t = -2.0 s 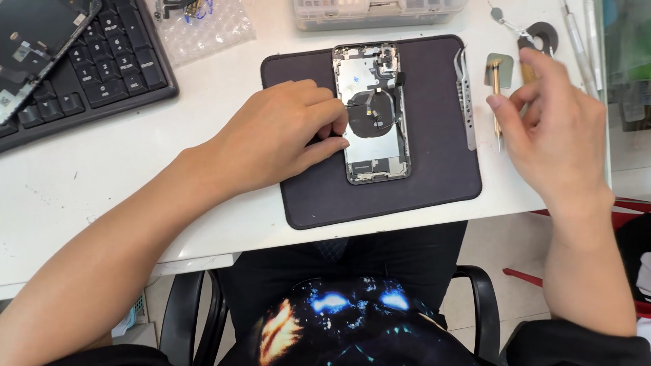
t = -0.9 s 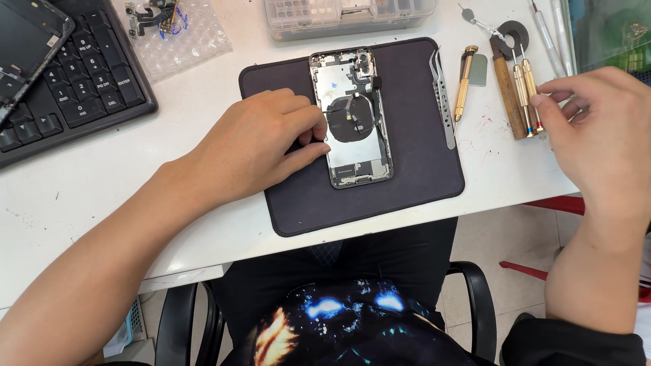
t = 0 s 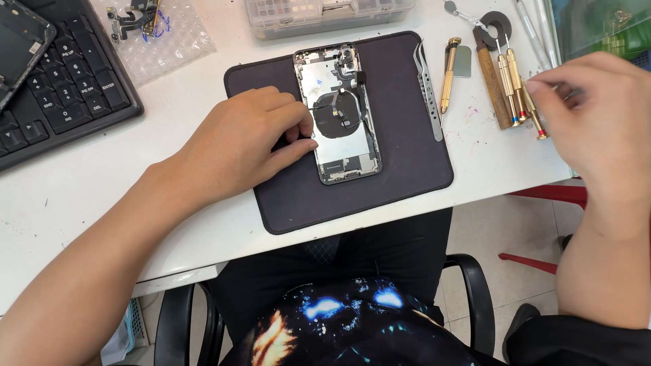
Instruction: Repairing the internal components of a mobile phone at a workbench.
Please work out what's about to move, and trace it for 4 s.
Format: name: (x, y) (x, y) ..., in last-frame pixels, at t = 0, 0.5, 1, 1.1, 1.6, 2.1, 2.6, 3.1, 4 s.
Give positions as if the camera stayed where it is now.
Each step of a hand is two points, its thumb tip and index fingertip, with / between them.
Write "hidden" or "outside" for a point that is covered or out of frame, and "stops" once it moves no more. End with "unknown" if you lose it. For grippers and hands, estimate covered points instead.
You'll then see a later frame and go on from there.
gold screwdriver with red band: (516, 79) (511, 68) (546, 81) (487, 94) (361, 152) (360, 155) hidden hidden (370, 116)
left hand: (310, 148)/(298, 137) (308, 145)/(296, 136) (308, 155)/(297, 140) (311, 157)/(300, 140) (312, 165)/(303, 137) (313, 165)/(303, 138) (313, 164)/(303, 139) (309, 182)/(319, 165) (335, 184)/(327, 157)
right hand: (535, 83)/(536, 80) (519, 85)/(534, 86) (560, 74)/(541, 75) (507, 82)/(492, 80) (359, 164)/(373, 101) (357, 171)/(365, 112) (335, 204)/(346, 189) (333, 198)/(323, 172) (376, 120)/(383, 51)

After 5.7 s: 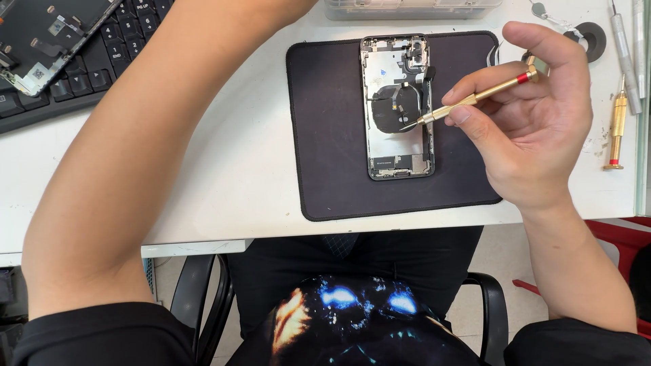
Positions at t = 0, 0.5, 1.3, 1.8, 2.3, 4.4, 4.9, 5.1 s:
gold screwdriver with red band: (471, 100) (466, 98) (427, 156) (420, 160) hidden (498, 91) stops
right hand: (463, 111)/(511, 47) (458, 110)/(502, 47) (415, 163)/(445, 110) (409, 163)/(431, 118) (392, 191)/(421, 180) (485, 103)/(538, 38) stops

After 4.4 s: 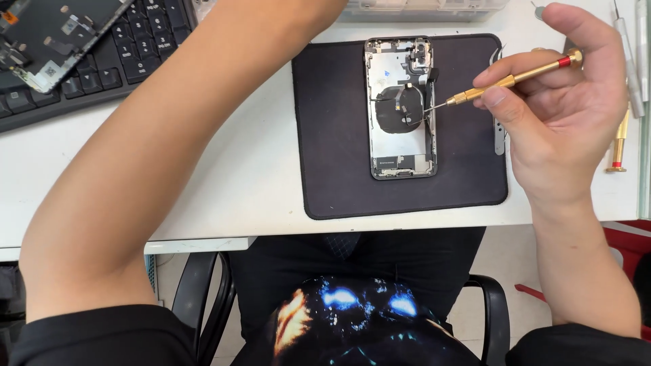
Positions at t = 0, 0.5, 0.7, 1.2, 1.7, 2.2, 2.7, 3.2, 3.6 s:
gold screwdriver with red band: (505, 82) (499, 81) (503, 83) (445, 159) (435, 162) (410, 185) (418, 179) (427, 173) (497, 109)
right hand: (491, 95)/(546, 29) (487, 92)/(540, 29) (488, 92)/(541, 30) (442, 161)/(481, 108) (425, 165)/(451, 122) (406, 189)/(428, 168) (407, 201)/(391, 168) (418, 193)/(397, 134) (482, 126)/(553, 38)

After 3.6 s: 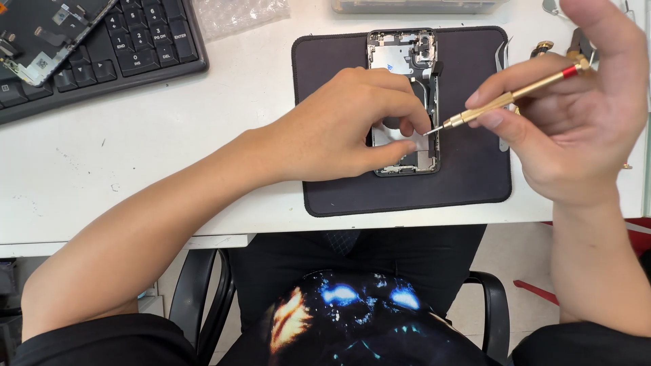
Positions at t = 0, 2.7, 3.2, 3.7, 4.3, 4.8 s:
gold screwdriver with red band: (507, 99) (510, 89) (508, 84) (509, 119) (457, 148) (457, 149)
right hand: (490, 117)/(568, 23) (492, 101)/(569, 31) (493, 97)/(570, 24) (493, 119)/(560, 52) (443, 155)/(471, 106) (444, 156)/(472, 104)

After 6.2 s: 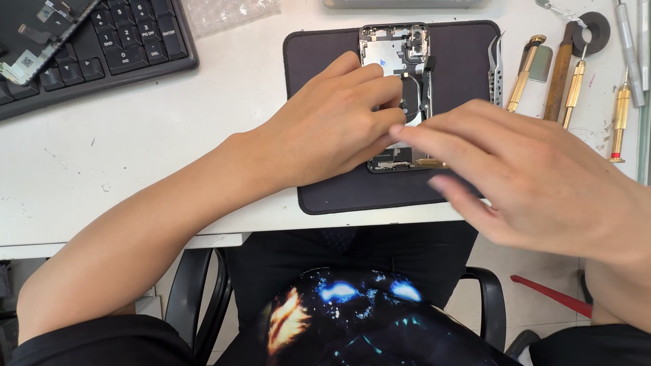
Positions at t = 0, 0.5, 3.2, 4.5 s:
gold screwdriver with red band: (431, 163) (512, 101) (516, 114) hidden
left hand: (392, 142)/(384, 129) (407, 152)/(413, 136) unknown
right hand: (434, 185)/(407, 132) (488, 115)/(546, 26) (497, 110)/(578, 37) (440, 178)/(446, 158)

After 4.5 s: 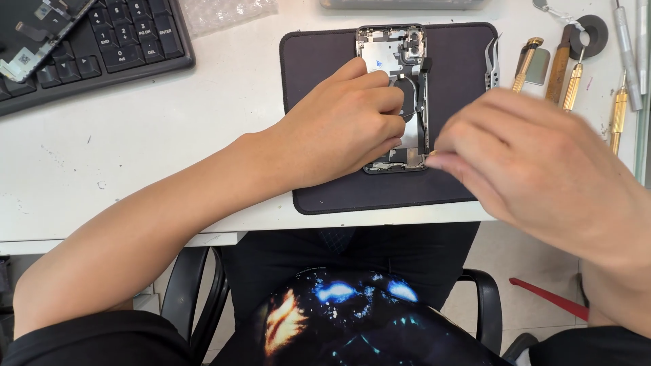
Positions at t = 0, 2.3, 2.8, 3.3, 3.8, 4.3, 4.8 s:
gold screwdriver with red band: hidden (519, 89) (514, 89) (625, 75) (548, 104) (545, 102) (510, 128)
right hand: (440, 173)/(446, 154) (505, 104)/(561, 30) (500, 103)/(557, 27) (589, 96)/(621, 69) (549, 118)/(538, 105) (543, 107)/(532, 95) (502, 123)/(554, 84)

